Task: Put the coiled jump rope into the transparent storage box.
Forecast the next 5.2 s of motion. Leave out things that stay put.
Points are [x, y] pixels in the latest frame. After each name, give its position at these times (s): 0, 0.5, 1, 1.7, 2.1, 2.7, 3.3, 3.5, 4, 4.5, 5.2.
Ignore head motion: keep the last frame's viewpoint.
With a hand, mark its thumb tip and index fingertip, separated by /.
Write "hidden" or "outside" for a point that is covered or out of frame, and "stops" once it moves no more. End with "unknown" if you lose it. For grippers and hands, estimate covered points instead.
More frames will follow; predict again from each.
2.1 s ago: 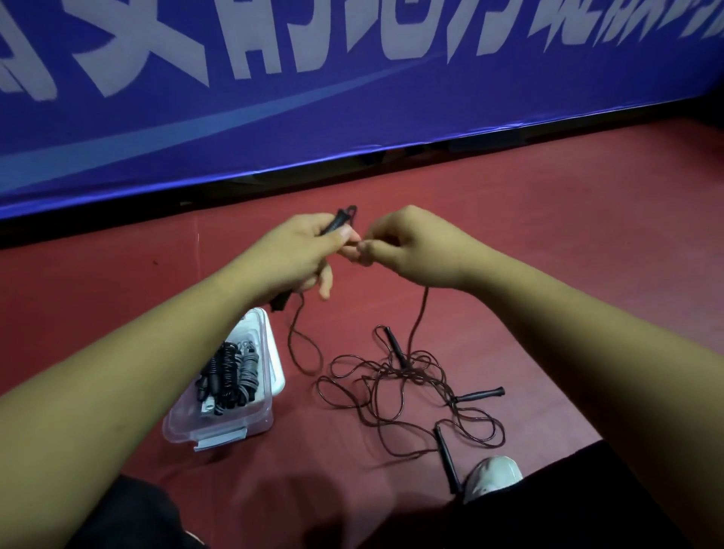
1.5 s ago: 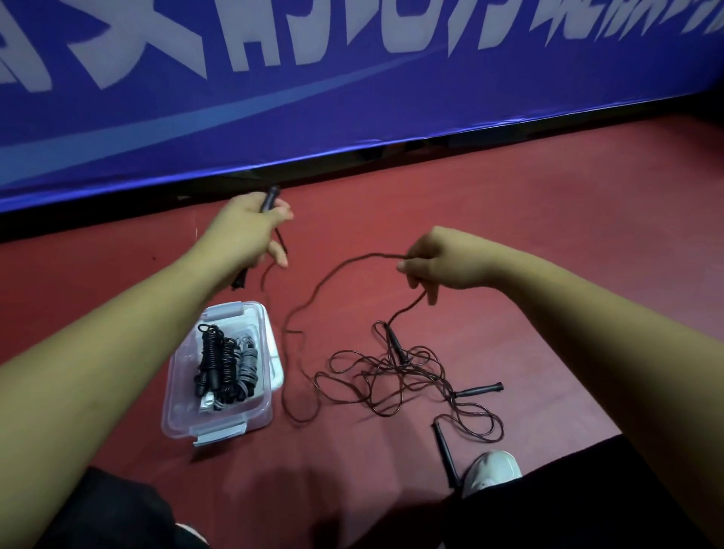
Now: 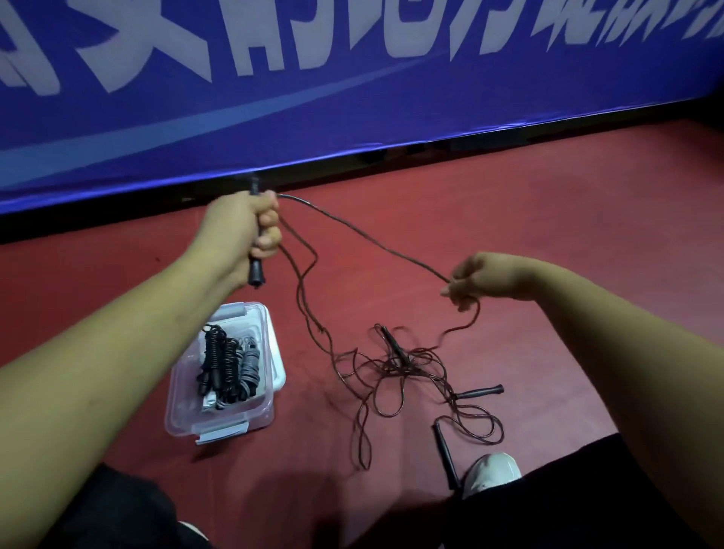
dark jump rope with black handles: [313, 258] [347, 254] [294, 250] [334, 221] [354, 247] [314, 253] [348, 230] [303, 251] [345, 289] [350, 294] [379, 260]
left hand: [276, 200]/[274, 205] [350, 223]/[363, 223] [247, 200]/[250, 208] [283, 177]/[284, 186] [336, 203]/[351, 207] [280, 194]/[280, 210] [312, 195]/[310, 211] [257, 177]/[258, 189] [350, 241]/[366, 262] [380, 259]/[387, 277] [380, 289]/[400, 285]
right hand: [442, 292]/[454, 300] [360, 240]/[374, 261] [431, 268]/[435, 284] [414, 283]/[423, 297] [348, 231]/[358, 252] [396, 269]/[406, 286] [384, 261]/[397, 276] [419, 288]/[429, 292] [371, 249]/[392, 261] [372, 214]/[381, 237] [399, 205]/[407, 223]

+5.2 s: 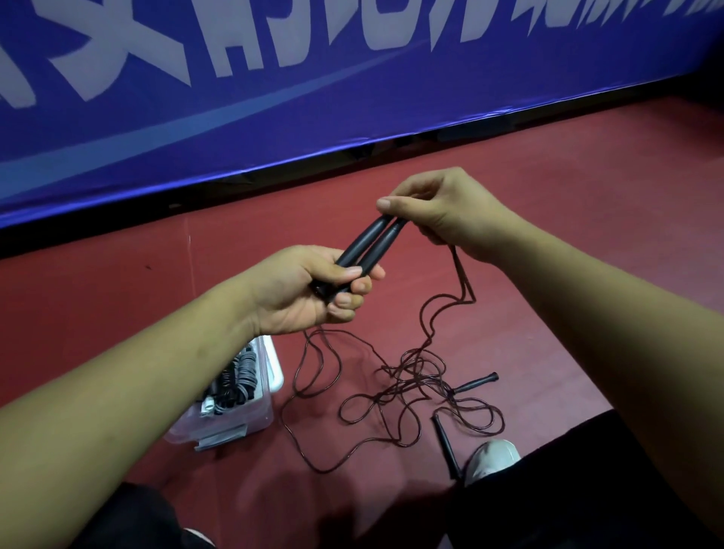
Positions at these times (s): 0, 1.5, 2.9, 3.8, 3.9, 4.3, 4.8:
dark jump rope with black handles: [362, 255] [292, 218] [268, 224] [331, 226] [332, 222] [352, 232] [378, 258]
left hand: [364, 284]/[385, 279] [293, 194]/[308, 196] [280, 196]/[266, 202] [324, 261]/[327, 257] [339, 247]/[331, 249] [359, 261]/[346, 278] [385, 285]/[375, 306]
right hand: [379, 198]/[389, 216] [338, 235]/[344, 239] [319, 266]/[316, 284] [408, 181]/[417, 203] [412, 180]/[422, 202] [411, 189]/[424, 205] [402, 190]/[420, 210]

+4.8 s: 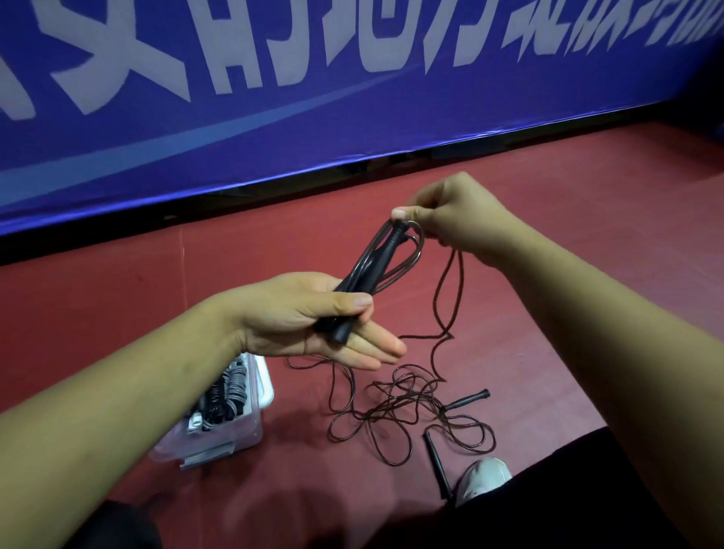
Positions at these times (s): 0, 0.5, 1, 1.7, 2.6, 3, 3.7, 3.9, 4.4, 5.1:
dark jump rope with black handles: [368, 277] [314, 215] [321, 253] [373, 310] [335, 240] [324, 235] [370, 303] [374, 300] [338, 231] [324, 234]
left hand: [374, 305]/[363, 326] [326, 231]/[310, 238] [318, 272]/[300, 260] [366, 332]/[353, 327] [339, 241]/[347, 245] [329, 257]/[328, 261] [364, 329]/[354, 321] [357, 330]/[378, 313] [339, 251]/[350, 250] [326, 254]/[330, 240]
right hand: [393, 212]/[409, 231] [372, 243]/[373, 257] [353, 259]/[355, 273] [357, 253]/[381, 252] [376, 264]/[375, 270] [387, 256]/[389, 261] [368, 252]/[381, 249] [370, 260]/[383, 257] [381, 254]/[387, 267] [382, 265]/[381, 271]

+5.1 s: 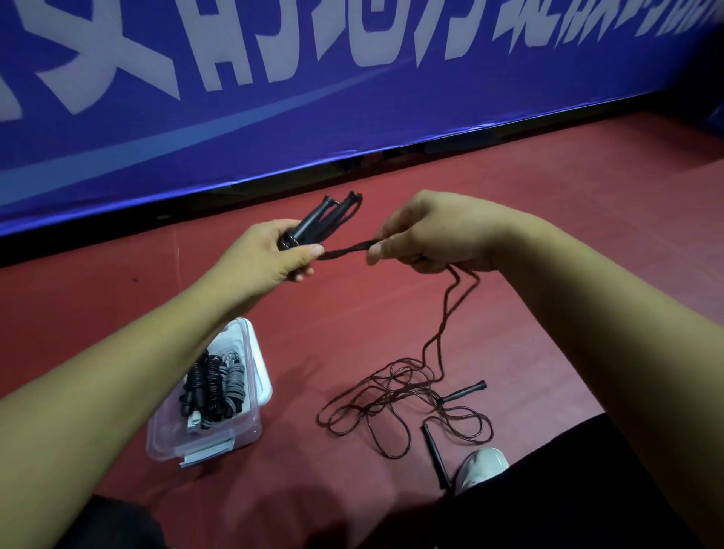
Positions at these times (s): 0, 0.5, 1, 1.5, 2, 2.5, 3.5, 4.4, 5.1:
dark jump rope with black handles: [317, 229] [357, 286] [373, 284] [329, 210] [306, 207] [312, 251] [369, 298] [302, 210] [308, 241]
left hand: [320, 249]/[323, 235] [363, 316]/[332, 298] [370, 310]/[371, 265] [339, 242]/[336, 219] [323, 225]/[308, 222] [333, 281]/[293, 259] [371, 325]/[369, 274] [311, 217]/[302, 222] [320, 257]/[295, 248]
right hand: [375, 258]/[374, 264] [366, 224]/[378, 227] [380, 237]/[388, 239] [363, 235]/[372, 243] [346, 244]/[356, 243] [342, 241]/[339, 233] [382, 258]/[383, 265] [357, 252]/[360, 260] [372, 231]/[345, 222]

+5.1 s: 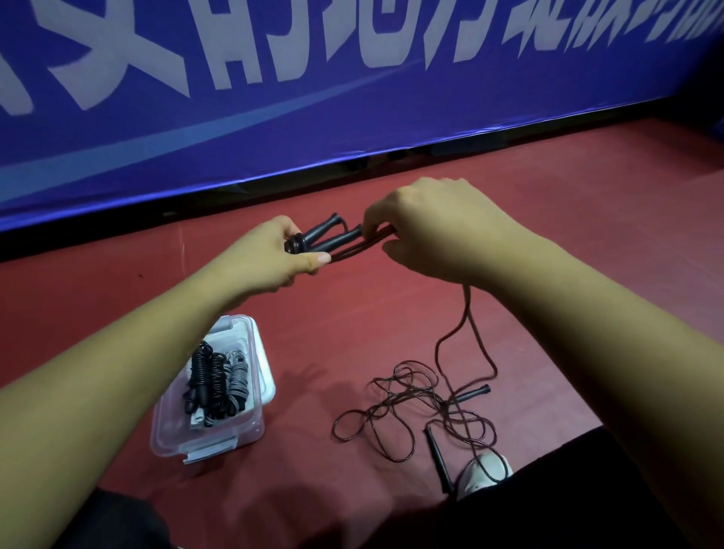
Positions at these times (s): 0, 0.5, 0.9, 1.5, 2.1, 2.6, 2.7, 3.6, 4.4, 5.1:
dark jump rope with black handles: [319, 240] [342, 309] [366, 308] [320, 230] [310, 241] [344, 270] [350, 289] [348, 245] [300, 230] [302, 230]
left hand: [330, 257]/[305, 248] [353, 335]/[321, 314] [370, 330]/[361, 324] [324, 215]/[333, 222] [324, 226]/[328, 234] [356, 302]/[332, 280] [366, 322]/[332, 298] [364, 234]/[369, 226] [325, 218]/[310, 217] [318, 214]/[312, 220]
right hand: [385, 232]/[357, 222] [372, 262]/[364, 254] [392, 269]/[387, 274] [376, 254]/[379, 270] [386, 243]/[380, 237] [374, 245]/[371, 240] [372, 254]/[373, 247] [377, 246]/[371, 261] [382, 222]/[394, 239] [387, 230]/[393, 242]

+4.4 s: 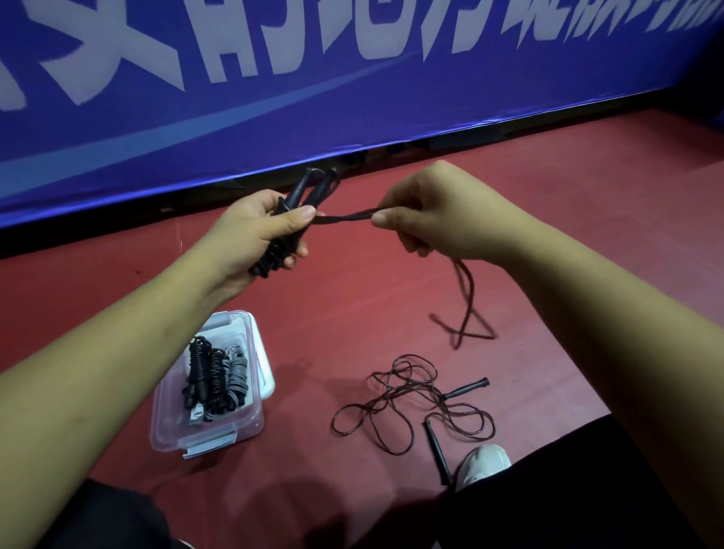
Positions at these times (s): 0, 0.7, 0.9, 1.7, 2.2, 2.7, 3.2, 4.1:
dark jump rope with black handles: [294, 223] [296, 223] [298, 221] [335, 267] [339, 304] [326, 243] [302, 223] [285, 223]
left hand: [320, 211]/[305, 211] [312, 207]/[307, 214] [316, 210]/[309, 208] [349, 292]/[322, 271] [348, 319]/[323, 305] [343, 217]/[356, 197] [312, 185]/[328, 192] [303, 196]/[311, 203]
right hand: [377, 214]/[390, 232] [383, 223]/[389, 235] [387, 235]/[388, 247] [364, 234]/[387, 268] [369, 268]/[364, 262] [376, 228]/[376, 243] [365, 208]/[372, 214] [376, 217]/[381, 223]

